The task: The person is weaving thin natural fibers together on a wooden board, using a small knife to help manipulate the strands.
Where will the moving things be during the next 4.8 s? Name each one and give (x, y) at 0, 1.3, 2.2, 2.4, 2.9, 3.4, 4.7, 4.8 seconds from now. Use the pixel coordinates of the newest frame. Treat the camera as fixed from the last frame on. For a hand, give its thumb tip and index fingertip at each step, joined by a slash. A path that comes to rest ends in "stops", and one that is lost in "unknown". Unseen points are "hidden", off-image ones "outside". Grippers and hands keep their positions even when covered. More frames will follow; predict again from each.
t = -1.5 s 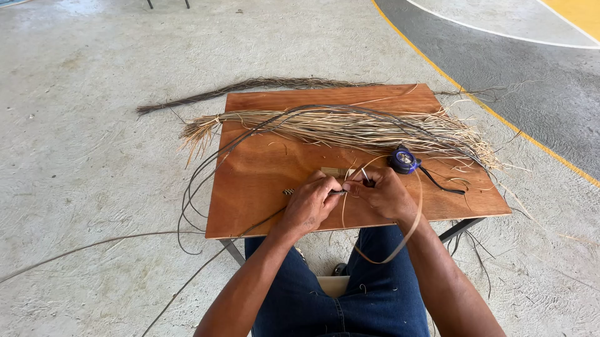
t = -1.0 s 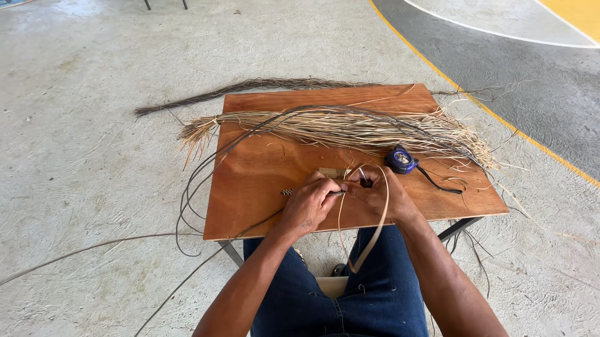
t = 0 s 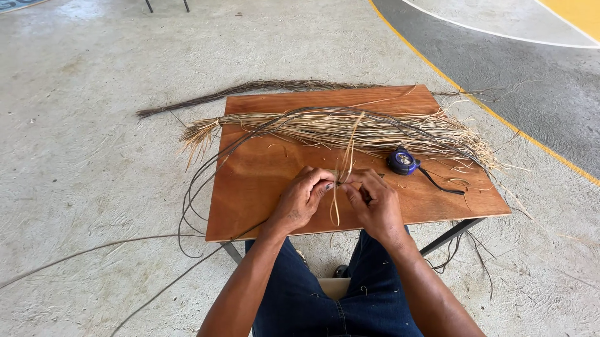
small woven fiber piece with trailing strands: (335, 184) (337, 180) (337, 177) (338, 180) (345, 183) (346, 179) (356, 193) (354, 196)
left hand: (329, 185)/(333, 182) (331, 185)/(344, 170) (326, 178)/(330, 171) (329, 181)/(333, 178) (336, 182)/(340, 179) (342, 184)/(342, 169) (352, 199)/(352, 195) (345, 199)/(349, 195)
right hand: (344, 189)/(348, 182) (344, 198)/(346, 189) (365, 189)/(364, 178) (347, 191)/(350, 175) (354, 169)/(354, 164) (350, 188)/(356, 180) (364, 196)/(362, 189) (364, 200)/(361, 192)

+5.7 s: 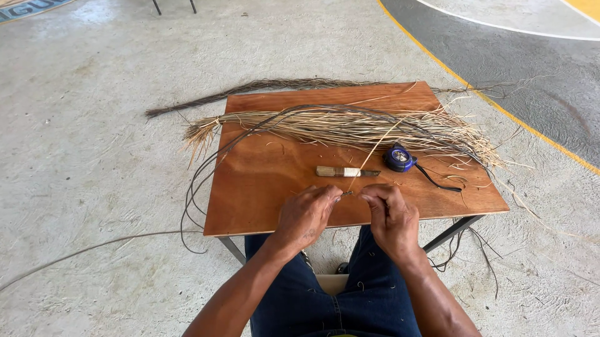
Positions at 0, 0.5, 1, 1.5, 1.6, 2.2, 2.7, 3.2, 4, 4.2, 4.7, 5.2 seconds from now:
small woven fiber piece with trailing strands: (348, 193) (349, 204) (345, 200) (341, 197) (343, 194) (333, 177) (335, 178) (326, 175) (339, 210) (330, 199) stops
blue-handled awl: hidden hidden (379, 234) (377, 225) (375, 224) hidden hidden hidden (395, 226) (370, 316) (346, 223) (341, 219)
left hand: (336, 201)/(338, 196) (338, 210)/(339, 205) (332, 210)/(336, 201) (331, 206)/(336, 194) (333, 205)/(337, 194) (323, 183)/(324, 175) (332, 186)/(329, 179) (321, 179)/(320, 175) (328, 214)/(332, 215) (326, 204)/(328, 202) (325, 208)/(327, 202) (326, 212)/(327, 203)
right hand: (366, 196)/(369, 192) (364, 180)/(364, 176) (351, 194)/(349, 196) (347, 191)/(345, 193) (349, 188)/(347, 190) (352, 197)/(350, 190) (342, 181)/(347, 174) (353, 201)/(356, 201) (389, 174)/(381, 188) (348, 275)/(346, 272) (343, 229)/(342, 215) (340, 226)/(340, 210)

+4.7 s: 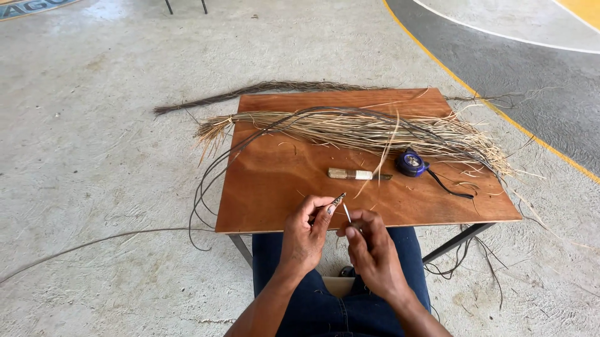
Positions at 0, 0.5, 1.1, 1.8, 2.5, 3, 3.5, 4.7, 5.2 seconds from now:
small woven fiber piece with trailing strands: (337, 200) (339, 203) (340, 201) (346, 202) (347, 204) (342, 188) (354, 214) (318, 184) (303, 172)
blue-handled awl: (352, 225) (347, 220) (347, 219) (351, 217) (351, 223) (383, 228) (386, 220) outside (525, 200)
left hand: (332, 208)/(334, 203) (333, 212)/(334, 204) (333, 212)/(333, 203) (338, 212)/(338, 205) (339, 213)/(340, 205) (335, 196)/(335, 188) (338, 218)/(345, 209) (307, 187)/(311, 185) (294, 172)/(295, 168)
right hand: (349, 230)/(349, 216) (346, 227)/(346, 211) (346, 230)/(345, 207) (351, 227)/(348, 208) (346, 232)/(349, 211) (368, 224)/(368, 217) (361, 221)/(358, 213) outside/(591, 190) unknown

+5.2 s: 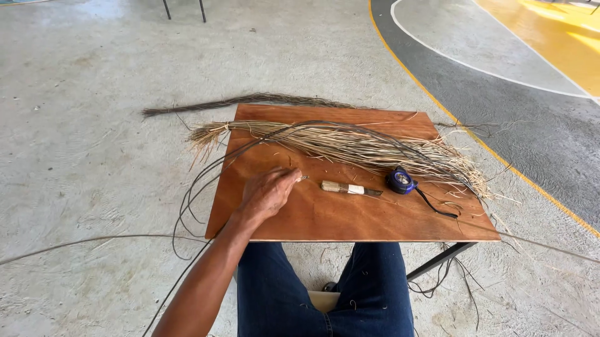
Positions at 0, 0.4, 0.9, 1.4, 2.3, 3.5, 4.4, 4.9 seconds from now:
small woven fiber piece with trailing strands: (304, 178) (319, 175) (339, 186) (338, 187) (341, 194) (343, 196) (343, 194) (341, 186)
blue-handled awl: (514, 223) (456, 213) (380, 200) (374, 198) (376, 198) (370, 198) (373, 218) (366, 210)
left hand: (295, 177)/(297, 174) (310, 177)/(311, 175) (330, 188)/(339, 175) (333, 191)/(334, 184) (334, 197)/(334, 192) (336, 202)/(335, 194) (333, 200)/(337, 195) (336, 191)/(338, 182)

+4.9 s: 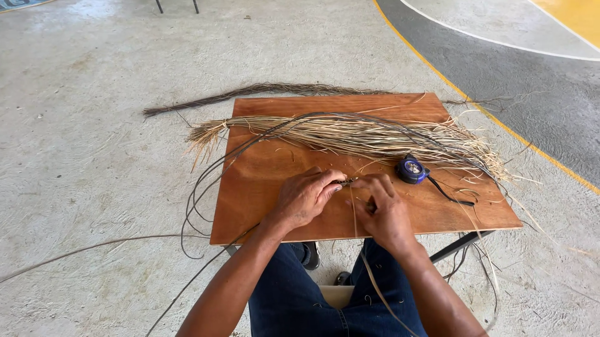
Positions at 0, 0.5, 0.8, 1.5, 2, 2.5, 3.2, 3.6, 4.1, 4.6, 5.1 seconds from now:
small woven fiber piece with trailing strands: (345, 183) (352, 186) (349, 183) (345, 153) (330, 136) (351, 156) (348, 160) (350, 161) (348, 162) (349, 156) (353, 160)
blue-handled awl: (372, 205) (373, 176) (380, 168) (398, 206) hidden hidden (374, 184) (378, 160) (372, 166) (373, 164) (375, 178)
left hand: (340, 189)/(341, 179) (342, 194)/(349, 187) (340, 187)/(355, 172) (337, 160)/(349, 141) (323, 141)/(335, 126) (340, 165)/(360, 148) (340, 167)/(340, 159) (336, 169)/(342, 161) (337, 168)/(343, 158) (338, 166)/(342, 158) (335, 165)/(355, 151)
right hand: (358, 200)/(360, 185) (354, 177)/(356, 174) (357, 167)/(361, 162) (373, 189)/(381, 185) (483, 209)/(470, 210) (370, 155)/(364, 143) (356, 152)/(353, 151) (359, 151)/(355, 153) (356, 161)/(354, 167) (355, 156)/(357, 154) (356, 151)/(355, 149)

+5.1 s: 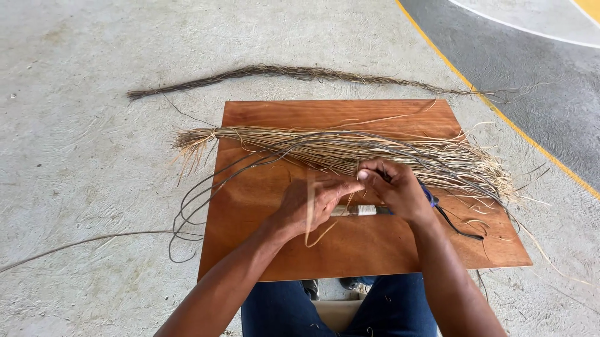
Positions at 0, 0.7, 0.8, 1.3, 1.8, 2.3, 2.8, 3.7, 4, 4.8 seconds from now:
small woven fiber piece with trailing strands: (359, 188) (364, 183) (366, 183) (362, 186) (358, 190) (365, 184) (357, 179) (372, 195) (372, 196) (365, 192)
blue-handled awl: (384, 216) (387, 247) (400, 246) (418, 245) (409, 213) (402, 187) (482, 279) (400, 231) (399, 233) hidden
left hand: (339, 194)/(363, 182) (348, 187)/(372, 171) (346, 188)/(371, 174) (350, 184)/(353, 182) (348, 195)/(354, 189) (350, 190)/(369, 178) (340, 183)/(362, 172) (356, 199)/(367, 192) (357, 202)/(367, 193) (356, 195)/(357, 190)
right hand: (363, 177)/(362, 173) (387, 220)/(384, 215) (401, 225)/(398, 222) (415, 222)/(415, 206) (371, 194)/(372, 189) (381, 179)/(382, 171) (427, 258)/(422, 250) (379, 187)/(376, 191) (374, 188)/(373, 196) (374, 192)/(376, 191)

